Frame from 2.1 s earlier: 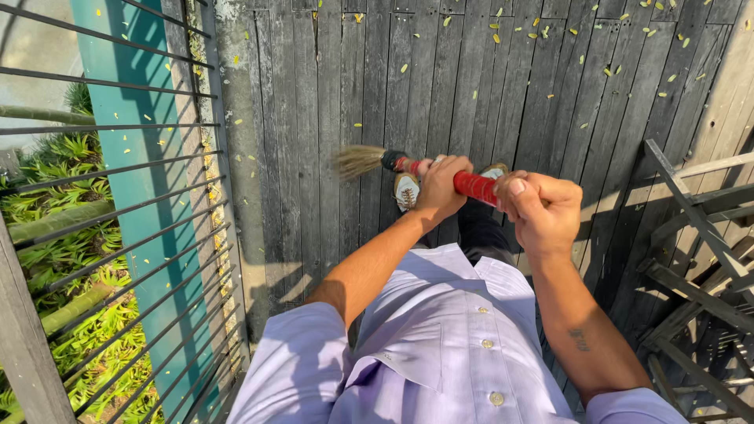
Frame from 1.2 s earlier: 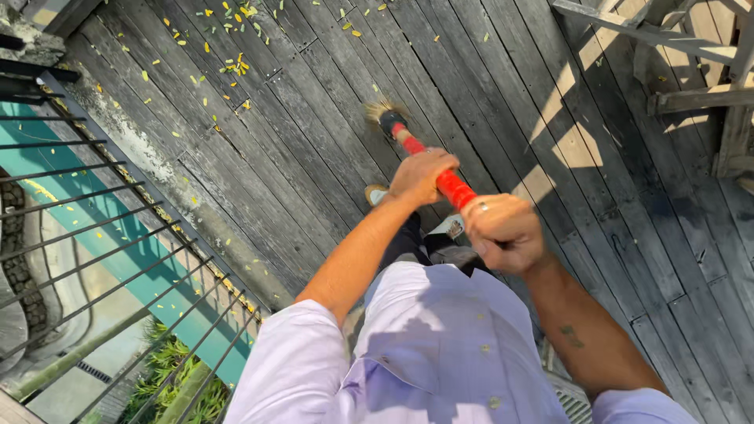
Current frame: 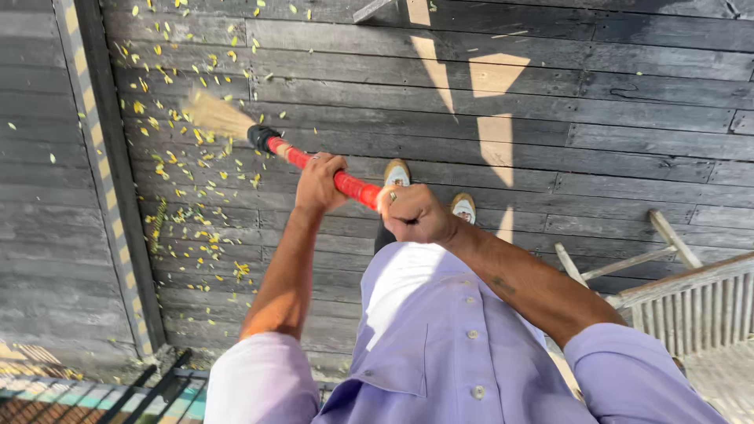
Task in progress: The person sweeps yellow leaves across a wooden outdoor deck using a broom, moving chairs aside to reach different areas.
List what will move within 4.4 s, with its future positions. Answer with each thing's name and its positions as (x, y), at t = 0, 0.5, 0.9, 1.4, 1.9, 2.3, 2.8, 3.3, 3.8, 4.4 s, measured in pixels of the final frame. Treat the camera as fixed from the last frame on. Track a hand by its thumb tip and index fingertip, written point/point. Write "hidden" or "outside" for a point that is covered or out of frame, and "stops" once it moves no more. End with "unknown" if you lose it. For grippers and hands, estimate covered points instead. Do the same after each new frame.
straw broom with red handle: (309, 164) (486, 80) (359, 91) (315, 130) (190, 123) (254, 95) (525, 77) outside outside outside
slatted wooden folding armchair: (375, 9) (375, 9) (375, 9) (375, 9) outside outside outside outside hidden hidden
left hand: (353, 184)/(346, 174) (491, 123)/(496, 108) (384, 119)/(377, 114) (331, 133)/(323, 124) (221, 127)/(212, 122) (260, 105)/(262, 93) (545, 96)/(555, 76) outside outside outside
right hand: (386, 232)/(407, 233) (454, 186)/(481, 192) (484, 110)/(498, 138) outside/(413, 3) outside (391, 18)/(383, 22) (560, 157)/(551, 154) outside outside outside

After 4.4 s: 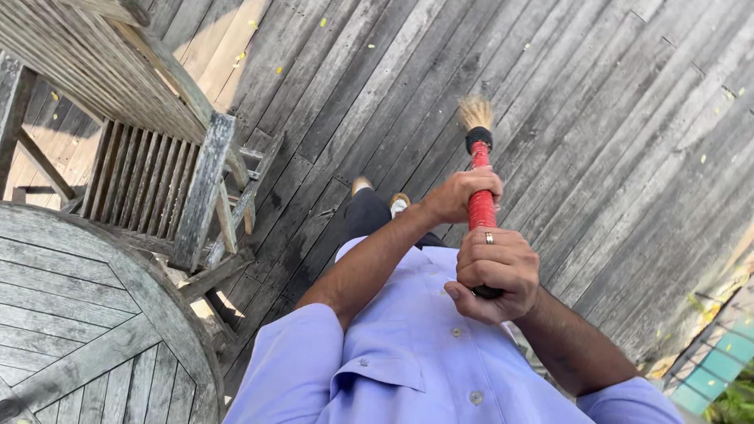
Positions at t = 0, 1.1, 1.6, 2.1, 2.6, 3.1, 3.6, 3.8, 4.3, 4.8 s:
straw broom with red handle: (481, 179) outside outside outside outside outside outside outside outside outside
left hand: (497, 211)/(493, 198) outside outside outside outside outside outside outside outside outside
right hand: (447, 281)/(468, 284) outside outside outside outside unknown

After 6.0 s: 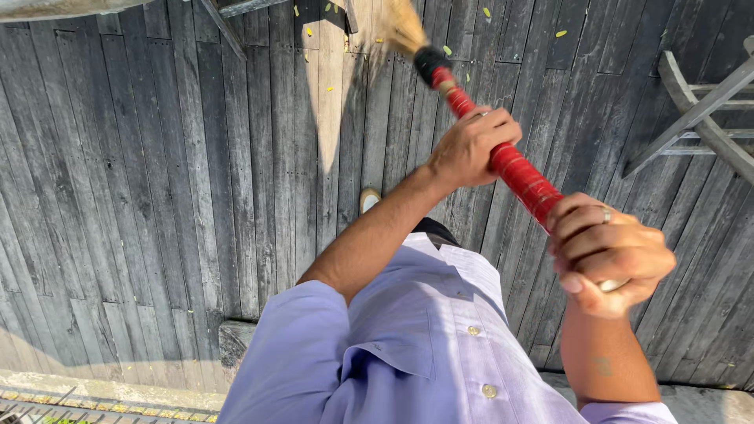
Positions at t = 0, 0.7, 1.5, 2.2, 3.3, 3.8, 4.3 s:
straw broom with red handle: (477, 127) outside outside outside outside outside outside
left hand: (507, 154)/(511, 143) (519, 22)/(520, 5) outside outside outside outside (506, 28)/(528, 24)
right hand: (555, 269)/(570, 268) (501, 22)/(521, 31) outside outside unknown

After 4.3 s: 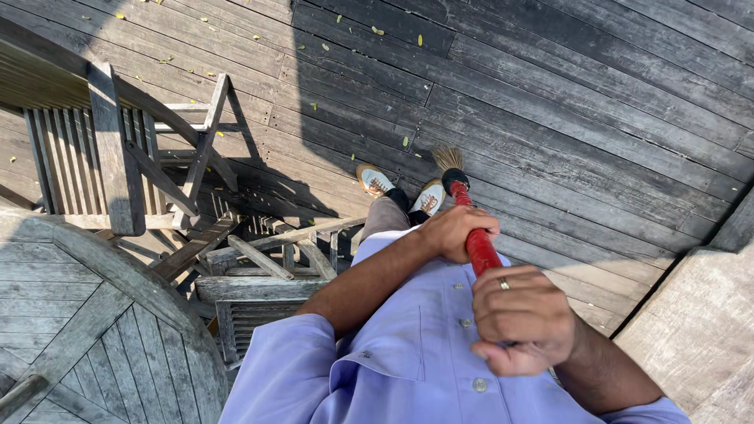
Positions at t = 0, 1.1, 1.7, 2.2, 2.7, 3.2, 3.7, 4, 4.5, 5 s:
straw broom with red handle: (469, 221) (400, 173) (389, 57) outside outside outside outside outside outside outside
left hand: (480, 251)/(484, 237) (415, 180)/(413, 172) (408, 106)/(413, 87) outside outside outside outside outside outside outside
right hand: (478, 358)/(494, 342) (490, 271)/(499, 276) (455, 104)/(457, 128) outside outside outside unknown

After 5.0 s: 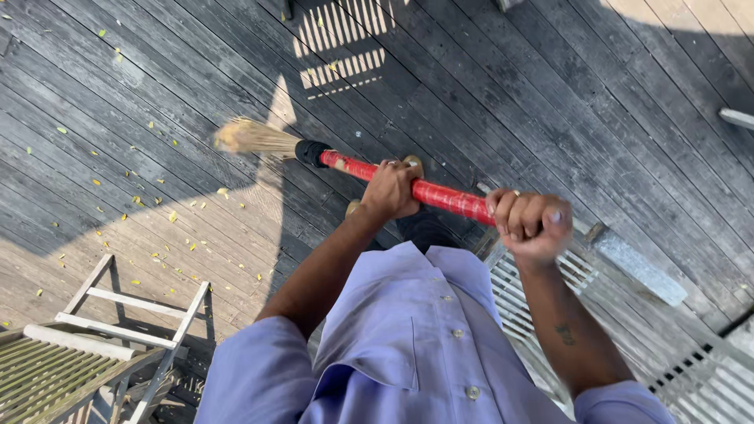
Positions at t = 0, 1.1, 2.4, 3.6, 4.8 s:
straw broom with red handle: (379, 175) (510, 40) (403, 251) (263, 117) (90, 68)
left hand: (418, 195)/(423, 183) (525, 69)/(531, 56) (437, 283)/(440, 264) (325, 135)/(314, 126) (208, 91)/(192, 69)
right hand: (558, 213)/(535, 237) (543, 104)/(538, 125) (406, 422)/(418, 407) (348, 136)/(375, 158) outside/(31, 62)

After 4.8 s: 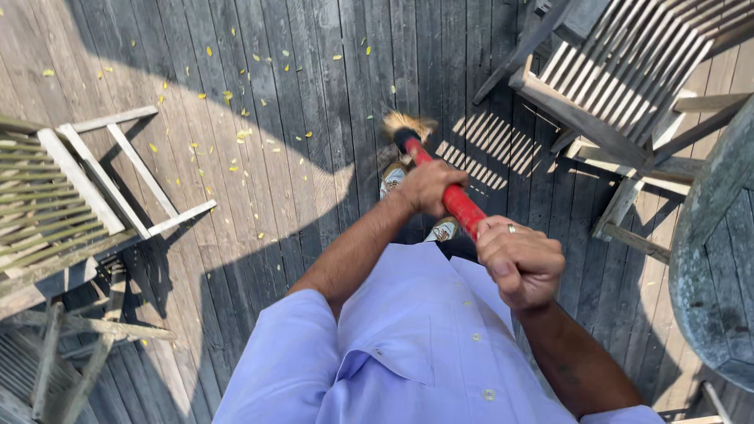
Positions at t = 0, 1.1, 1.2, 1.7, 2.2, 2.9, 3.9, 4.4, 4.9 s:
straw broom with red handle: (436, 179) (361, 153) (359, 164) (271, 363) (164, 259) (174, 308) (126, 403) outside outside
weathered slatted wooden folding armchair: (41, 371) hidden hidden hidden hidden hidden outside outside outside
left hand: (452, 209)/(459, 190) (403, 132)/(389, 132) (396, 134)/(389, 128) (300, 327)/(293, 327) (223, 222)/(212, 225) (228, 270)/(214, 270) outside outside outside
right hand: (492, 258)/(494, 272) (393, 206)/(420, 210) (431, 185)/(454, 201) (262, 343)/(292, 345) (184, 353)/(197, 352) (145, 348)/(176, 356) unknown

